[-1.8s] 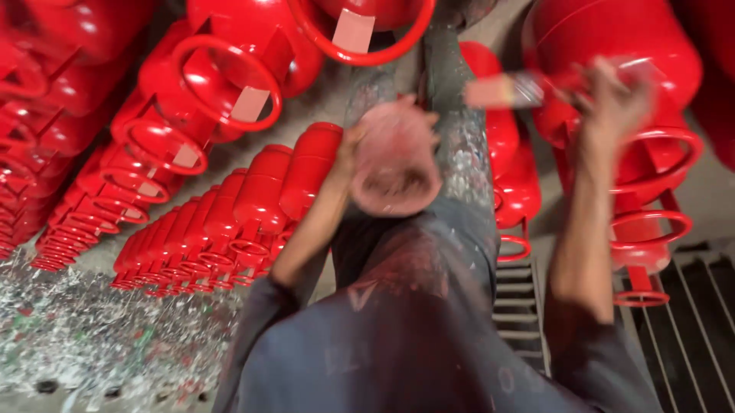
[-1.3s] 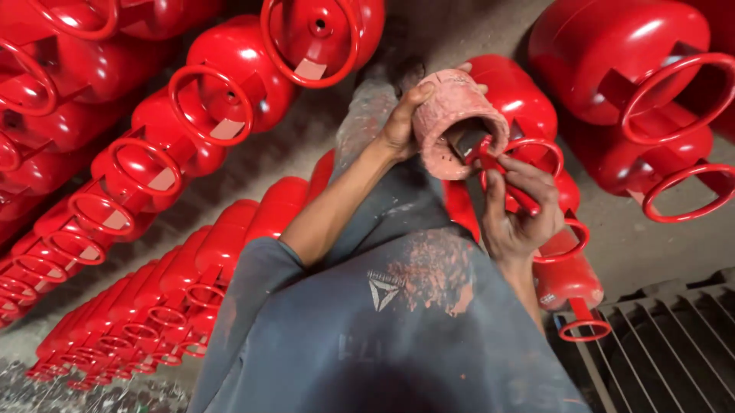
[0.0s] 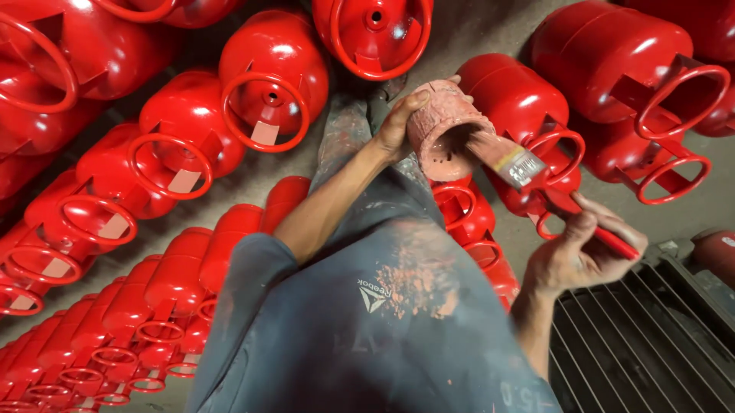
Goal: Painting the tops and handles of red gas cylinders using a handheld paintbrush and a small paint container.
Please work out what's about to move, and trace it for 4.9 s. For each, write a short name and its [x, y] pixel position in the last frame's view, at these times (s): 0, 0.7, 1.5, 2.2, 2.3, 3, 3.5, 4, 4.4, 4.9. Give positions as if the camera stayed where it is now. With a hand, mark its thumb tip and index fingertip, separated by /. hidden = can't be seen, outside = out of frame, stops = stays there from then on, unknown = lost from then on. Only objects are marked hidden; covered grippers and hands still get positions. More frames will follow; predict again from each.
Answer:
small pink paint container: [448, 130] [425, 125] [331, 123] [327, 111] [326, 109] [329, 96] stops
red-handled paintbrush: [544, 189] [540, 186] [389, 40] [433, 28] [458, 37] [383, 26] [371, 22] [365, 18] [378, 17] [374, 31]
left hand: [422, 95]/[456, 80] [395, 91]/[434, 79] [305, 100]/[347, 96] [298, 90]/[341, 87] [297, 88]/[338, 86] [302, 74]/[343, 77] [300, 69]/[342, 74] [302, 78]/[342, 78] stops
right hand: [588, 218]/[604, 221] [598, 199]/[594, 194] [410, 11]/[409, 13] outside [478, 6]/[486, 6] [397, 18]/[402, 10] [380, 16]/[384, 8] [375, 10]/[378, 3] [386, 14]/[388, 6] [379, 25]/[382, 16]

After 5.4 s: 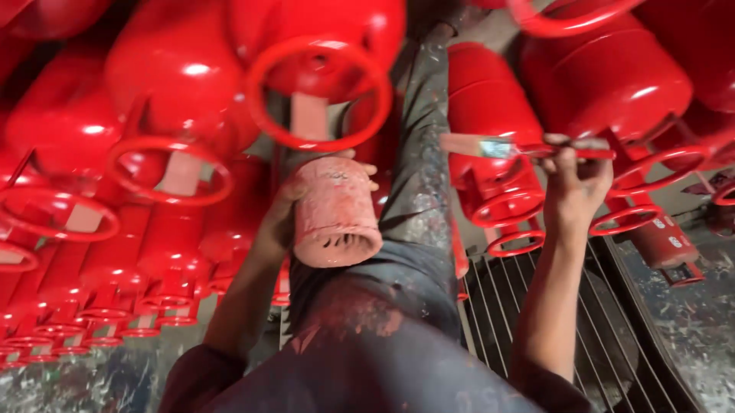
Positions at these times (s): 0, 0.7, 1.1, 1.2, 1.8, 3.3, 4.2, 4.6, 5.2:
small pink paint container: [335, 212] [358, 213] [361, 210] [359, 209] [359, 190] [355, 174] [355, 168] [362, 166] [364, 155]
red-handled paintbrush: [523, 149] [390, 45] [393, 50] [408, 50] [456, 75] [474, 43] [486, 57] [467, 29] [452, 45]
left hand: [298, 184]/[354, 152] [317, 190]/[364, 154] [318, 196]/[364, 152] [316, 191]/[363, 150] [321, 165]/[368, 134] [321, 144]/[369, 124] [319, 140]/[369, 117] [325, 138]/[374, 115] [326, 132]/[377, 103]
right hand: [557, 146]/[570, 143] [440, 24]/[436, 27] [434, 29]/[443, 23] [447, 29]/[456, 24] [489, 61]/[496, 57] [488, 39]/[500, 34] [499, 43]/[512, 41] [475, 23]/[486, 17] [462, 41]/[472, 38]

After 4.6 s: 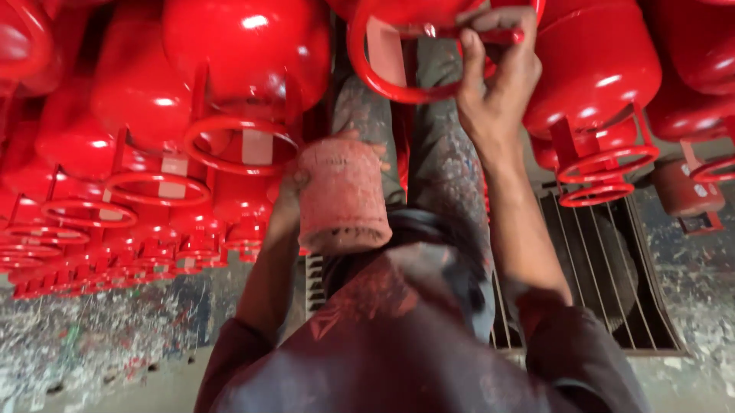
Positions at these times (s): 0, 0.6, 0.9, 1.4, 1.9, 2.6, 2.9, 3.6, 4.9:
small pink paint container: [342, 196] [343, 187] [343, 187] [342, 190] [346, 189] [338, 194] [336, 223] outside outside
red-handled paintbrush: [457, 33] [440, 50] [501, 62] [441, 57] [492, 78] [439, 54] [466, 92] outside outside
left hand: [297, 176]/[356, 132] [296, 172]/[358, 122] [300, 165]/[360, 120] [294, 168]/[358, 121] [299, 167]/[360, 122] [295, 172]/[355, 128] [291, 201]/[350, 147] outside/[429, 388] outside
right hand: [468, 24]/[479, 19] [453, 44]/[464, 42] [520, 68]/[546, 69] [463, 41]/[477, 60] [538, 55]/[556, 71] [480, 41]/[493, 49] [517, 83]/[537, 92] outside outside

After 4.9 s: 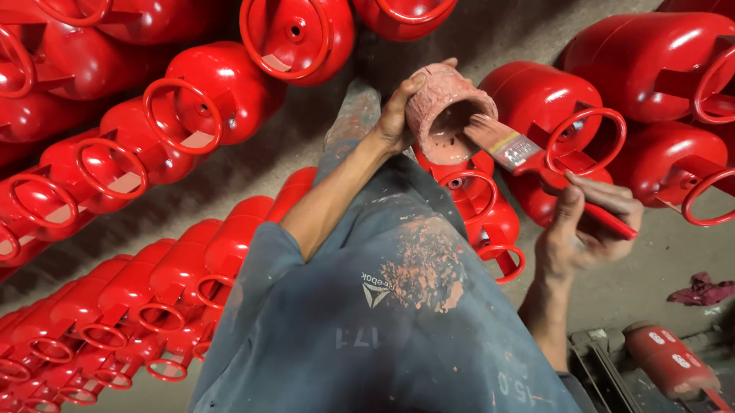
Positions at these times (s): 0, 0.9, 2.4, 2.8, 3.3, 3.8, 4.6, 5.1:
small pink paint container: [450, 114] [397, 77] [353, 12] [350, 16] [348, 9] stops
red-handled paintbrush: [542, 171] [516, 115] [444, 4] outside outside outside outside outside
left hand: [418, 77]/[454, 61] [369, 39]/[412, 36] outside/[365, 4] outside/[363, 10] outside/[360, 4] stops
right hand: [573, 184]/[590, 192] [559, 116]/[556, 114] outside outside outside outside outside outside

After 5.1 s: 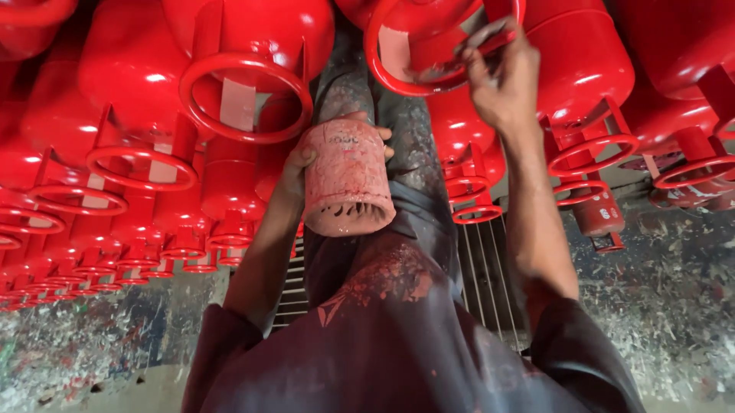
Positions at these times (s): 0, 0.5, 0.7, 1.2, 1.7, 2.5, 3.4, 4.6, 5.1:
small pink paint container: [347, 178] [339, 193] [344, 200] [382, 219] [376, 202] [371, 165] [367, 156] [366, 154] hidden
red-handled paintbrush: [462, 60] [465, 97] [555, 100] [450, 15] [465, 16] [500, 31] [500, 29] outside [477, 3]
left hand: [307, 150]/[365, 113] [295, 170]/[357, 129] [301, 177]/[362, 131] [341, 200]/[386, 150] [334, 185]/[381, 134] [334, 136]/[383, 104] [327, 124]/[383, 92] [323, 121]/[385, 86] unknown
right hand: [475, 50]/[479, 42] [500, 94]/[509, 91] [598, 103]/[594, 103] outside outside [515, 41]/[528, 37] [511, 14]/[525, 7] outside outside

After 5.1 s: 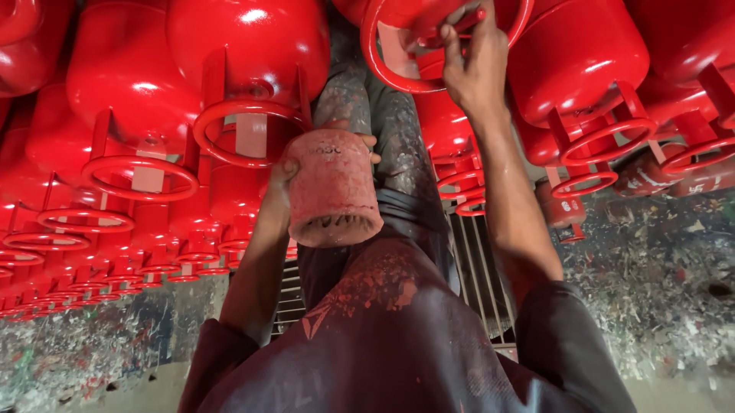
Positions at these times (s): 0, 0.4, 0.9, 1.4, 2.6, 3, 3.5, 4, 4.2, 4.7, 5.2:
small pink paint container: hidden hidden hidden [337, 185] [344, 178] [341, 178] [345, 191] [344, 200] [342, 219] [441, 323] [453, 378]
red-handled paintbrush: [439, 37] [465, 23] [432, 29] [497, 54] [500, 61] [544, 120] [449, 48] [428, 44] [449, 50] outside outside
right hand: [455, 22]/[464, 11] [478, 16]/[491, 4] [452, 16]/[464, 4] [512, 50]/[534, 51] [532, 46]/[548, 57] [582, 114]/[585, 121] [492, 25]/[487, 33] [465, 17]/[465, 16] [487, 31]/[488, 32] outside outside

